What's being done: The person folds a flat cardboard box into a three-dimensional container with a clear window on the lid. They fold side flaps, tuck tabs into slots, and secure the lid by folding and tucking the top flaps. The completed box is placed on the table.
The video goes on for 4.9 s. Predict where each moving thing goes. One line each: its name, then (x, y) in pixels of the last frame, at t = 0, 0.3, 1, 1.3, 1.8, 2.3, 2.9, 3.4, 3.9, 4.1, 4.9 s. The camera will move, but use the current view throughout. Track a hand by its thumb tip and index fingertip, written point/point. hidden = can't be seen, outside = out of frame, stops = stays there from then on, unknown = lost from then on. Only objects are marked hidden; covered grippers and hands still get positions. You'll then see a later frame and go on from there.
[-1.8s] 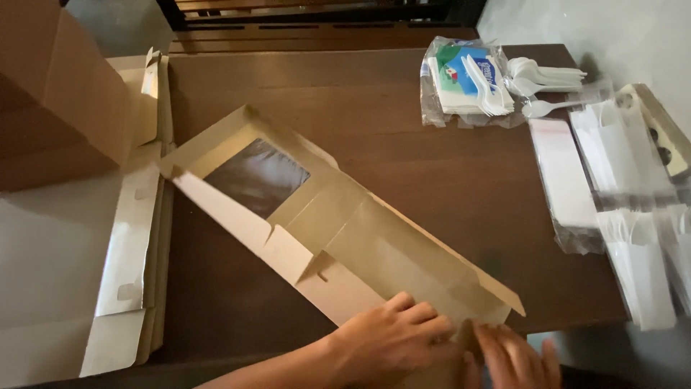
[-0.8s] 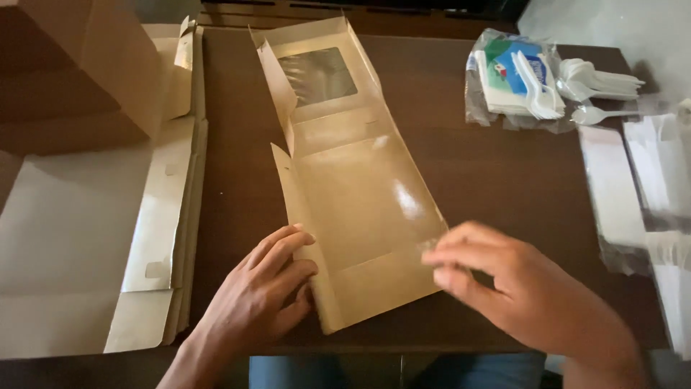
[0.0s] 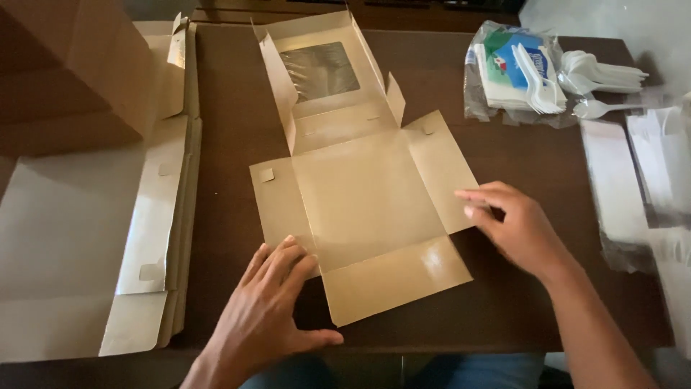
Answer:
brown cardboard box with clear window: (354, 168) (357, 168) (357, 160) (353, 160) (354, 157) (359, 153) (363, 144) (359, 147) (363, 139) (367, 139) (373, 138)
left hand: (341, 344)/(315, 269) (340, 321)/(312, 267) (326, 266)/(326, 218) (328, 270)/(320, 240) (322, 266)/(318, 232) (322, 261)/(311, 227) (344, 255)/(343, 208) (432, 229)/(414, 219) (428, 197)/(412, 216) (429, 196)/(412, 220) (427, 197)/(419, 221)
right hand: (471, 211)/(457, 193) (477, 266)/(455, 209) (464, 221)/(459, 232) (454, 216)/(490, 237) (451, 218)/(473, 228) (447, 213)/(478, 227) (432, 211)/(466, 233) (439, 196)/(428, 240) (448, 209)/(447, 178) (453, 211)/(461, 174) (445, 211)/(442, 184)

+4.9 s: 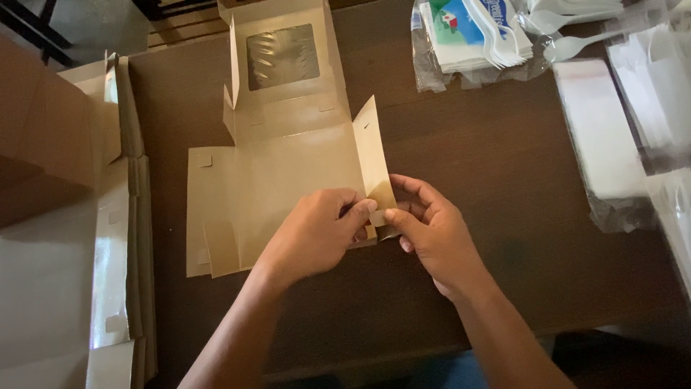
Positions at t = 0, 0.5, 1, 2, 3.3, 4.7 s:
brown cardboard box with clear window: (296, 149) (294, 149) (293, 147) (292, 146) (278, 145) (261, 146)
left hand: (367, 202)/(367, 227) (365, 202)/(366, 230) (362, 199)/(366, 229) (370, 195)/(360, 210) (370, 197)/(361, 213) (207, 244)/(210, 261)
right hand: (388, 213)/(388, 181) (385, 213)/(388, 180) (384, 212)/(388, 184) (384, 211)/(384, 216) (364, 223)/(368, 233) (391, 201)/(400, 205)

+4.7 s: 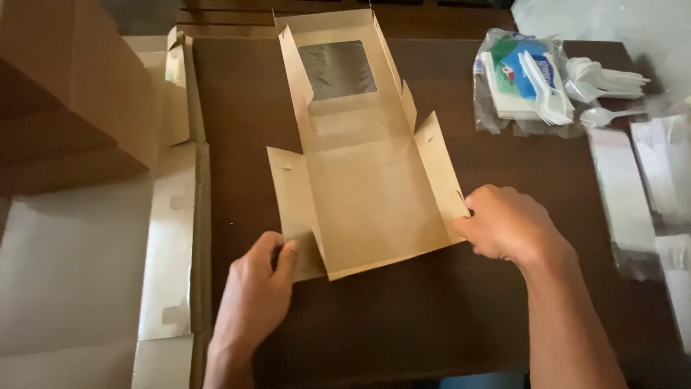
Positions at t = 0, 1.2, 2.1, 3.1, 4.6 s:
brown cardboard box with clear window: (362, 160) (373, 155) (367, 152) (352, 149) (343, 154)
left hand: (291, 246)/(288, 262) (327, 246)/(322, 274) (337, 244)/(335, 272) (336, 253)/(344, 275) (335, 269)/(345, 285)
right hand: (476, 229)/(488, 234) (488, 213)/(496, 217) (364, 278)/(376, 261) (367, 252)/(382, 264) (370, 249)/(391, 270)

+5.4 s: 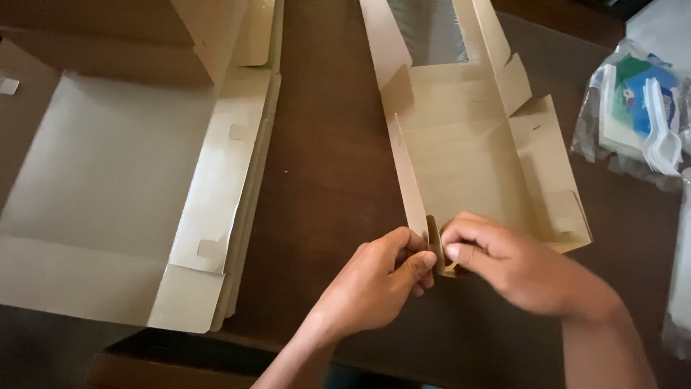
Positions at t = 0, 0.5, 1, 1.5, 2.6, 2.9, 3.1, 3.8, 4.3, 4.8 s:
brown cardboard box with clear window: (462, 135) (488, 139) (498, 140) (506, 143) (500, 143) (494, 146) (467, 146) (464, 159) stops
left hand: (429, 254)/(426, 271) (419, 288)/(470, 256) (431, 265)/(453, 268) (428, 273)/(468, 274) (438, 256)/(444, 266) (405, 262)/(414, 274) (403, 260)/(448, 257) (327, 246)/(309, 269) (325, 245)/(307, 254) (316, 251)/(307, 250)
right hand: (447, 248)/(446, 269) (442, 253)/(459, 266) (443, 253)/(463, 262) (465, 269)/(459, 273) (448, 257)/(471, 261) (585, 185)/(571, 169) (563, 221)/(565, 178) (499, 262)/(501, 210) (497, 261)/(493, 229) (502, 262)/(495, 227)

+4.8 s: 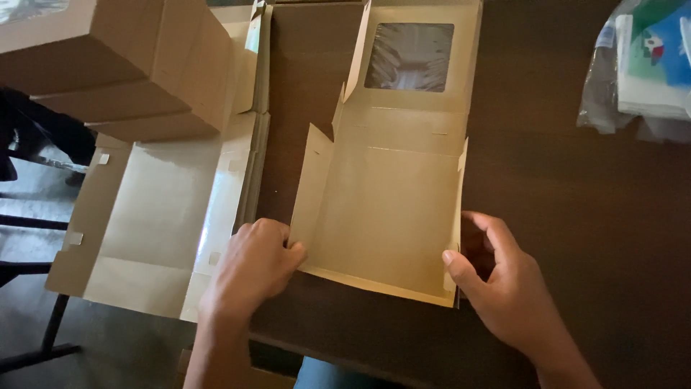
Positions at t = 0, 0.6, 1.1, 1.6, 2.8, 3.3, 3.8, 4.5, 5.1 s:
brown cardboard box with clear window: (396, 160) (390, 160) (378, 159) (372, 146) (372, 150) (356, 147) (392, 175) (396, 174) (409, 150)
left hand: (282, 255)/(265, 254) (303, 248)/(276, 264) (329, 312)/(316, 300) (350, 290)/(355, 281) (352, 293)/(357, 282) (347, 276)/(356, 279) (427, 359)/(428, 317) (327, 72)/(296, 92) (319, 67)/(320, 74)
right hand: (451, 255)/(458, 222) (445, 254)/(452, 220) (362, 228)/(331, 211) (299, 239)/(303, 253) (301, 238)/(311, 251) (347, 192)/(320, 166) (500, 282)/(544, 293) (471, 120)/(498, 130) (485, 59)/(482, 75)

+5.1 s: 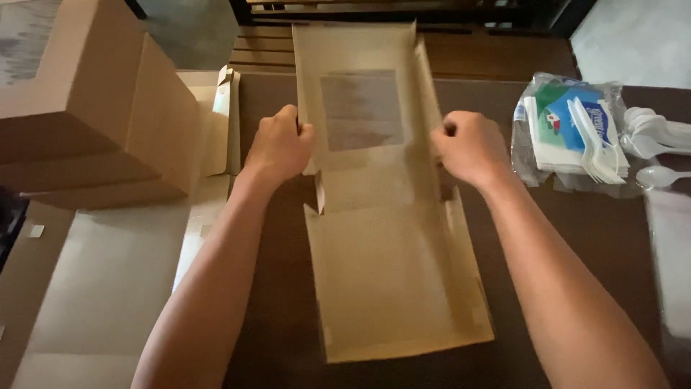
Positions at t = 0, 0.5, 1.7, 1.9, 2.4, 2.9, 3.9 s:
brown cardboard box with clear window: (383, 205) (393, 201) (410, 231) (408, 235) (410, 231) (418, 226) (420, 219)
left hand: (300, 134)/(299, 139) (303, 185)/(308, 175) (355, 282)/(356, 244) (351, 273)/(320, 202) (353, 266)/(336, 224) (350, 262)/(334, 218) (350, 264)/(328, 219)
right hand: (443, 130)/(442, 143) (464, 190)/(473, 187) (450, 212)/(457, 201) (453, 223)/(460, 205) (493, 246)/(543, 215) (322, 276)/(326, 246) (322, 242)/(336, 250)

